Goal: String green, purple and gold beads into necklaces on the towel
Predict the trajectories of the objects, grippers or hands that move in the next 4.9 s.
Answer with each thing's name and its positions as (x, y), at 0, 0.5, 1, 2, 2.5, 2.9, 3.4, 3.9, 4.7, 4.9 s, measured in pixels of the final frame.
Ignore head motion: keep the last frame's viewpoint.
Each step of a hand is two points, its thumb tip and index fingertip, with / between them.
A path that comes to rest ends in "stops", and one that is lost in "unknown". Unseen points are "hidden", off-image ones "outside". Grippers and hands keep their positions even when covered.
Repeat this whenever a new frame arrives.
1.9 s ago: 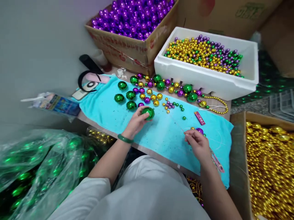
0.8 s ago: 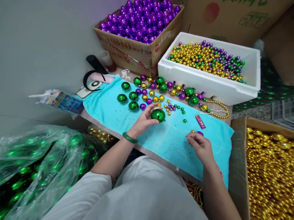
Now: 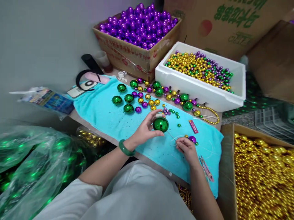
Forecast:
large green bead: (161, 125) (163, 123) (165, 124) (165, 127) (166, 127) (166, 128) (164, 125) (165, 128) (164, 125) (165, 125)
left hand: (165, 135)/(162, 110) (167, 133)/(164, 110) (169, 134)/(168, 116) (171, 139)/(168, 118) (169, 137)/(169, 118) (170, 137)/(170, 119) (168, 135)/(168, 116) (169, 140)/(168, 118) (170, 134)/(166, 115) (170, 134)/(167, 116)

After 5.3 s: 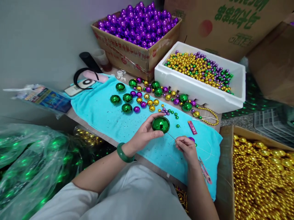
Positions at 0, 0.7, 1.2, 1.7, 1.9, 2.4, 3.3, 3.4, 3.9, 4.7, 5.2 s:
large green bead: (161, 125) (167, 134) (178, 130) (195, 131) (193, 132) (186, 131) (178, 133) (178, 134) (172, 131) (176, 132) (174, 134)
long needle with thread: (170, 136) (157, 125) (173, 120) (194, 117) (190, 119) (182, 120) (170, 123) (170, 123) (165, 121) (169, 120) (164, 122)
small purple bead: hidden hidden hidden hidden hidden hidden (163, 112) (163, 111) (169, 124) (172, 125) (168, 127)
left hand: (164, 133)/(164, 115) (171, 142)/(171, 125) (153, 121)/(154, 116) (179, 124)/(179, 123) (171, 116)/(171, 116) (170, 115)/(171, 115) (163, 111)/(165, 107) (163, 111)/(164, 107) (170, 125)/(169, 121) (154, 112)/(155, 107) (153, 110)/(156, 106)
right hand: (176, 141)/(176, 142) (174, 141)/(173, 143) (182, 138)/(182, 139) (196, 140)/(196, 142) (194, 140)/(194, 143) (189, 140)/(189, 143) (183, 141)/(183, 144) (183, 141)/(183, 144) (175, 137)/(176, 140) (179, 139)/(180, 141) (179, 141)/(179, 143)

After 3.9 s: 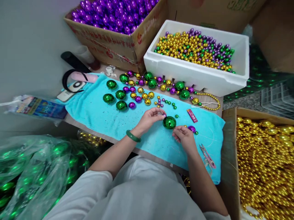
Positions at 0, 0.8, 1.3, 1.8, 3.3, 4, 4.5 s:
long needle with thread: (161, 114) (165, 112) (160, 115) (161, 115) (157, 113) (156, 116) (151, 113)
medium gold bead: (148, 102) (148, 103) (148, 104) (147, 105) (160, 116) (162, 124) (160, 125)
left hand: (166, 117)/(164, 113) (150, 106)/(150, 100) (146, 105)/(149, 100) (147, 105)/(149, 100) (161, 114)/(164, 111) (151, 106)/(153, 108) (141, 109)/(142, 100)
right hand: (173, 129)/(174, 131) (177, 131)/(179, 132) (177, 132)/(178, 134) (179, 133)/(179, 134) (176, 129)/(177, 127) (163, 125)/(160, 122) (160, 119)/(159, 121)

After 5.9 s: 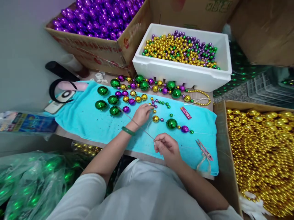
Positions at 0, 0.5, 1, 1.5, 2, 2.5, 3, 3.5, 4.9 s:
long needle with thread: (141, 128) (160, 120) (159, 117) (157, 118) (158, 115) (160, 116) (153, 118) (154, 119) (156, 120)
small green bead: (171, 115) (160, 109) (145, 102) (141, 103) (161, 120) (168, 127) (163, 127) (164, 127) (165, 127)
medium purple bead: (126, 109) (126, 109) (126, 109) (126, 109) (126, 109) (130, 108) (136, 106) (136, 107) (140, 111)
left hand: (151, 111)/(156, 108) (173, 117)/(174, 119) (144, 101)/(147, 98) (142, 102)/(144, 98) (153, 117)/(154, 109) (131, 112)/(131, 107) (134, 104)/(138, 102) (136, 106)/(137, 102) (144, 115)/(141, 107)
right hand: (156, 141)/(154, 143) (169, 135)/(168, 137) (170, 130)/(169, 131) (169, 130)/(168, 131) (167, 128)/(167, 129) (170, 127)/(170, 128) (166, 129)/(166, 131) (168, 130)/(168, 131) (169, 129)/(168, 131)

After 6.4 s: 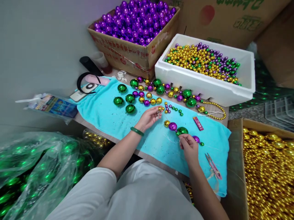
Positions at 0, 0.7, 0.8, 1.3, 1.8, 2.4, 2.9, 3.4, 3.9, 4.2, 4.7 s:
long needle with thread: (168, 121) (168, 121) (167, 121) (168, 117) (160, 121) (158, 123) (160, 123) (161, 126) (162, 127) (162, 126) (155, 113)
small green bead: (178, 133) (176, 134) (175, 134) (176, 133) (171, 136) (170, 136) (169, 134) (167, 136) (167, 136) (168, 135) (163, 132)
medium purple bead: (173, 126) (171, 127) (171, 126) (173, 127) (166, 130) (165, 130) (164, 128) (164, 131) (164, 131) (165, 130) (158, 131)
small gold bead: (160, 109) (160, 111) (165, 115) (170, 121) (162, 124) (160, 125) (161, 124) hidden hidden hidden hidden
large green bead: (130, 109) (130, 109) (130, 109) (135, 108) (140, 108) (144, 108) (152, 115) (156, 119) (156, 119) (157, 119) (157, 123)
left hand: (159, 109)/(162, 107) (161, 112)/(161, 107) (166, 117)/(164, 110) (140, 109)/(139, 104) (136, 99)/(140, 102) (139, 99)/(144, 103) (155, 115)/(152, 107) (161, 124)/(158, 111) (161, 124)/(157, 111) (164, 125)/(161, 112) (157, 104)/(160, 108)
right hand: (180, 136)/(179, 138) (178, 137)/(178, 138) (176, 136)/(176, 137) (175, 135)/(177, 136) (172, 138)/(173, 139) (171, 138)/(172, 140) (170, 136)/(171, 138) (166, 136)/(167, 136) (165, 137)/(167, 137) (167, 136)/(168, 134) (171, 132)/(170, 128)

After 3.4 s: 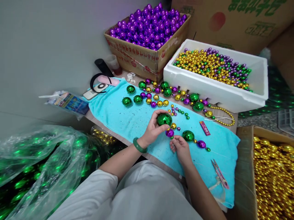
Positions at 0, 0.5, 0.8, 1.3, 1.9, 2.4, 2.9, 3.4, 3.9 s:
long needle with thread: (167, 128) (168, 128) (168, 128) (164, 114) (162, 115) (165, 98) outside (200, 147) (196, 142)
small green bead: (172, 138) (172, 139) (173, 137) (170, 134) (168, 132) stops
medium purple bead: (170, 133) (170, 133) (171, 132) (165, 132) (163, 129) stops
large green bead: (164, 120) (164, 120) (166, 120) (166, 124) (158, 131) (159, 122) (154, 120) stops
left hand: (169, 125)/(166, 113) (169, 125)/(166, 113) (172, 126)/(169, 114) (166, 105)/(168, 110) (160, 99)/(165, 95) (165, 123)/(167, 123) (155, 114)/(156, 115) (147, 112)/(148, 114) (146, 112)/(147, 114)
right hand: (172, 138)/(172, 139) (171, 139)/(172, 140) (173, 138)/(174, 137) (177, 135)/(176, 131) (165, 125)/(166, 127) (170, 101)/(171, 102) outside/(261, 184) (196, 168)/(194, 168) (192, 161)/(190, 162)

